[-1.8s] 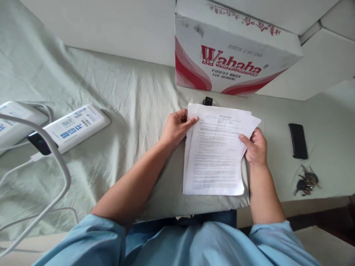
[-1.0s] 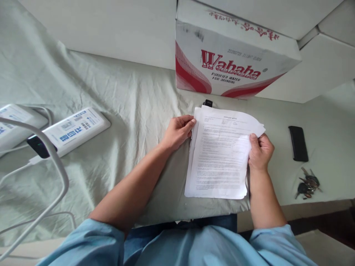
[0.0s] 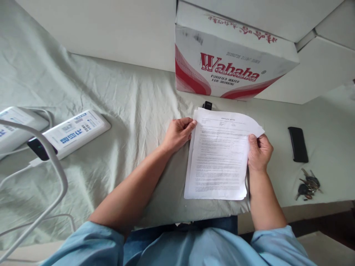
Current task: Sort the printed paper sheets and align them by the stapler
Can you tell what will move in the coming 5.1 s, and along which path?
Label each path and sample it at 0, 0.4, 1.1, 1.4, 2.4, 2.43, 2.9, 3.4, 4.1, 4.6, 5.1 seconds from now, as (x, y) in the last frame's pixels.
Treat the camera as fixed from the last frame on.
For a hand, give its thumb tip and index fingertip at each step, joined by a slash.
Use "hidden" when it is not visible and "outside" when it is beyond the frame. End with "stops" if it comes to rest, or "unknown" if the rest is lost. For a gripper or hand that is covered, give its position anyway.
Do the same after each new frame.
stack of printed paper sheets: (219, 154) (221, 153) (218, 155) (219, 155) (217, 145) (217, 144) (229, 133) (243, 148) (251, 148) (221, 167) (218, 177)
left hand: (202, 121)/(192, 132) (201, 119)/(190, 131) (201, 120)/(194, 131) (203, 122)/(194, 131) (194, 112)/(189, 122) (194, 111)/(188, 121) (190, 111)/(189, 118) (195, 138)/(195, 135) (197, 136)/(190, 138) (200, 143)/(186, 143) (196, 142)/(197, 140)
right hand: (250, 135)/(250, 135) (256, 135)/(256, 136) (251, 135)/(251, 137) (250, 135)/(250, 137) (246, 151)/(240, 143) (247, 155)/(240, 146) (248, 159)/(257, 146) (260, 170)/(270, 155) (250, 163)/(257, 148) (268, 179)/(262, 164) (232, 139)/(230, 142)

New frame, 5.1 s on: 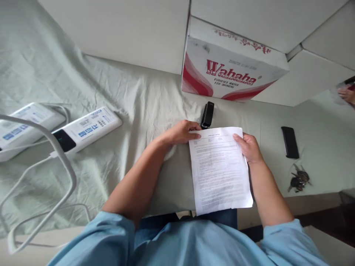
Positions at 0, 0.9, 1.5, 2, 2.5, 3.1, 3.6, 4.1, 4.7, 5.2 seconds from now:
stack of printed paper sheets: (220, 170) (218, 162) (222, 163) (222, 163) (222, 158) (221, 150) stops
left hand: (200, 138)/(201, 137) (193, 123)/(198, 118) (194, 124)/(203, 116) (196, 126)/(210, 123) (201, 113)/(198, 129) (204, 117)/(198, 125) (204, 117)/(194, 128) stops
right hand: (233, 135)/(230, 140) (234, 134)/(241, 143) unknown

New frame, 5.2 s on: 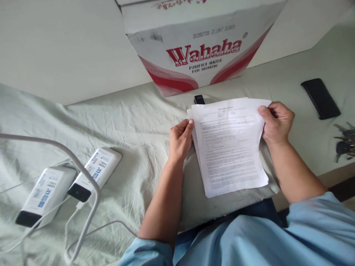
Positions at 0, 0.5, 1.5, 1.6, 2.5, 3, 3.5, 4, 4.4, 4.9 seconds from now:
stack of printed paper sheets: (229, 146) (229, 148) (228, 149) (229, 149) (233, 160) (233, 154) (245, 124) (259, 118) (242, 155) (242, 171)
left hand: (196, 118)/(189, 135) (196, 118)/(189, 135) (198, 119)/(190, 135) (199, 120)/(191, 135) (185, 120)/(200, 138) (208, 143)/(194, 151) (199, 128)/(197, 140) (203, 133)/(196, 141) (209, 142)/(197, 151) (211, 150)/(199, 153)
right hand: (258, 108)/(260, 109) (255, 109)/(258, 110) (251, 107)/(254, 113) (250, 107)/(253, 113) (238, 126)/(243, 119) (227, 115)/(233, 109) (270, 136)/(270, 122) unknown

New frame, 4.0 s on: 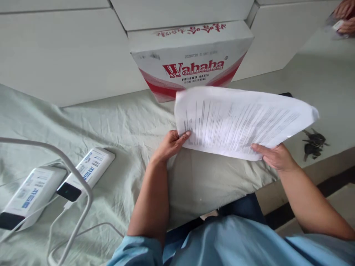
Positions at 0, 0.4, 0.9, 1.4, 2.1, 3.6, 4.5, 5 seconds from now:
stack of printed paper sheets: (239, 123) (226, 155) (226, 169) (222, 163) (224, 158) (213, 146) stops
left hand: (193, 135)/(187, 144) (198, 143)/(187, 152) (199, 150)/(189, 154) (183, 132)/(184, 131) (183, 128)/(192, 120) (182, 120)/(180, 131) (187, 122)/(184, 136) (187, 122)/(180, 138)

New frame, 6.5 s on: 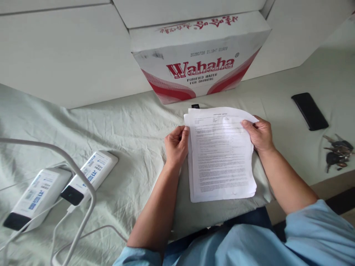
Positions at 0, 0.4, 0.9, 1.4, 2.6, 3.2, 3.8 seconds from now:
stack of printed paper sheets: (221, 154) (221, 155) (222, 154) (222, 156) (221, 157) (219, 157) (219, 162)
right hand: (241, 121)/(241, 124) (241, 121)/(241, 124) (247, 118)/(249, 122) (243, 121)/(246, 127) (241, 122)/(243, 125) (239, 121)/(245, 114) (238, 123)/(238, 127)

